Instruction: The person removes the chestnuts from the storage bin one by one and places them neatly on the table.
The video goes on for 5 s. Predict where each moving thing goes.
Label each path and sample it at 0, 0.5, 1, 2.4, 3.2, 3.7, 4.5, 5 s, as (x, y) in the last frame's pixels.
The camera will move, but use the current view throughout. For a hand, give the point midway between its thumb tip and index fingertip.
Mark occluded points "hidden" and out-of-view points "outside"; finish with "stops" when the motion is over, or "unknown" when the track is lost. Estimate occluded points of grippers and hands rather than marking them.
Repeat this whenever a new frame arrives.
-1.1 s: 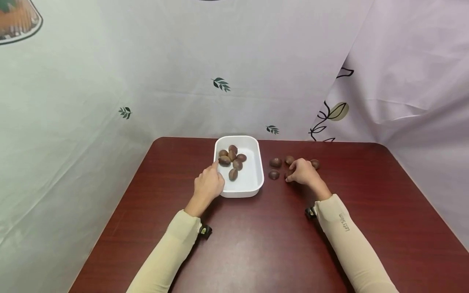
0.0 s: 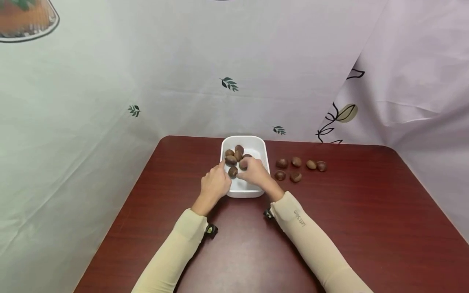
brown chestnut: (233, 172) (232, 171) (237, 171) (311, 176) stops
right hand: (236, 171) (229, 175) (233, 173) (310, 175) (307, 175) (274, 161) (237, 162) (238, 168)

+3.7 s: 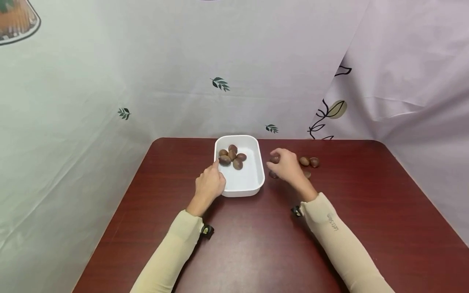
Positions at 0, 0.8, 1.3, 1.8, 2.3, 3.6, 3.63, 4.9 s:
brown chestnut: (237, 164) (236, 162) (235, 167) (236, 165) (244, 166) (296, 167) (297, 167) (316, 174)
right hand: (268, 159) (230, 162) (232, 168) (230, 168) (239, 167) (296, 167) (297, 167) (315, 175)

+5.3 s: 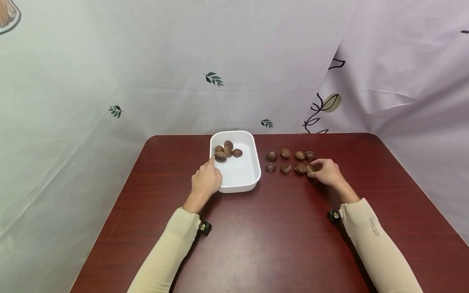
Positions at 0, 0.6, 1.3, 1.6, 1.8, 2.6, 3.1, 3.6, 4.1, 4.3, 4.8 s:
right hand: (309, 170) (310, 170) (284, 158) (261, 155) (251, 155) (231, 158) (228, 158) (222, 159) (219, 159) stops

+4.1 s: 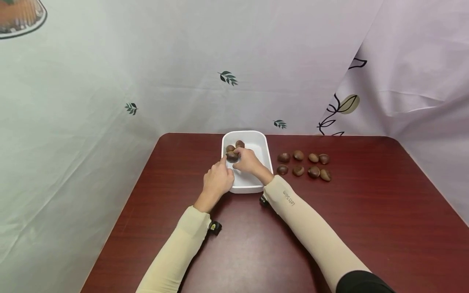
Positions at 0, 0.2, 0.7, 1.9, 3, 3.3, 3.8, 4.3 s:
large brown chestnut: (232, 156) (232, 157) (231, 159) (231, 162) (271, 162) (284, 175) (290, 188) (287, 188)
right hand: (231, 159) (230, 159) (229, 161) (225, 164) (266, 164) (279, 178) (287, 191) (284, 190)

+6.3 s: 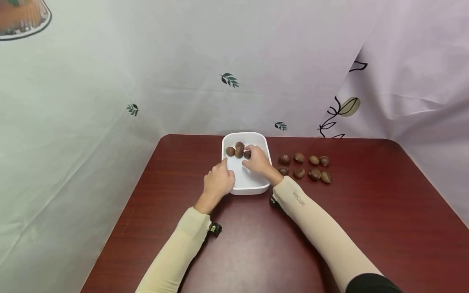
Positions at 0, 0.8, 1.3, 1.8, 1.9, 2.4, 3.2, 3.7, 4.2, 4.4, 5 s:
brown chestnut: (248, 154) (244, 160) (244, 163) (242, 163) (242, 164) (245, 170) (273, 179) (287, 180) (298, 178) (301, 179) (301, 182)
right hand: (241, 155) (240, 163) (239, 166) (236, 167) (236, 167) (240, 173) (268, 182) (286, 183) (296, 181) (298, 181) (299, 183)

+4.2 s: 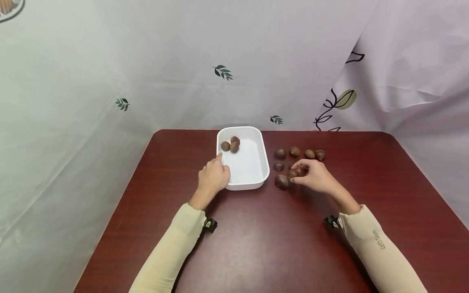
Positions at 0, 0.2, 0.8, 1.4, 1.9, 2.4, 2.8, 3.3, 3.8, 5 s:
brown chestnut: (234, 147) (234, 147) (234, 147) (234, 147) (234, 147) (234, 147) (234, 147) (234, 147) (233, 148) (226, 159)
right hand: (291, 177) (293, 176) (295, 178) (294, 180) (294, 181) (268, 156) (240, 149) (230, 149) (229, 149) (222, 161)

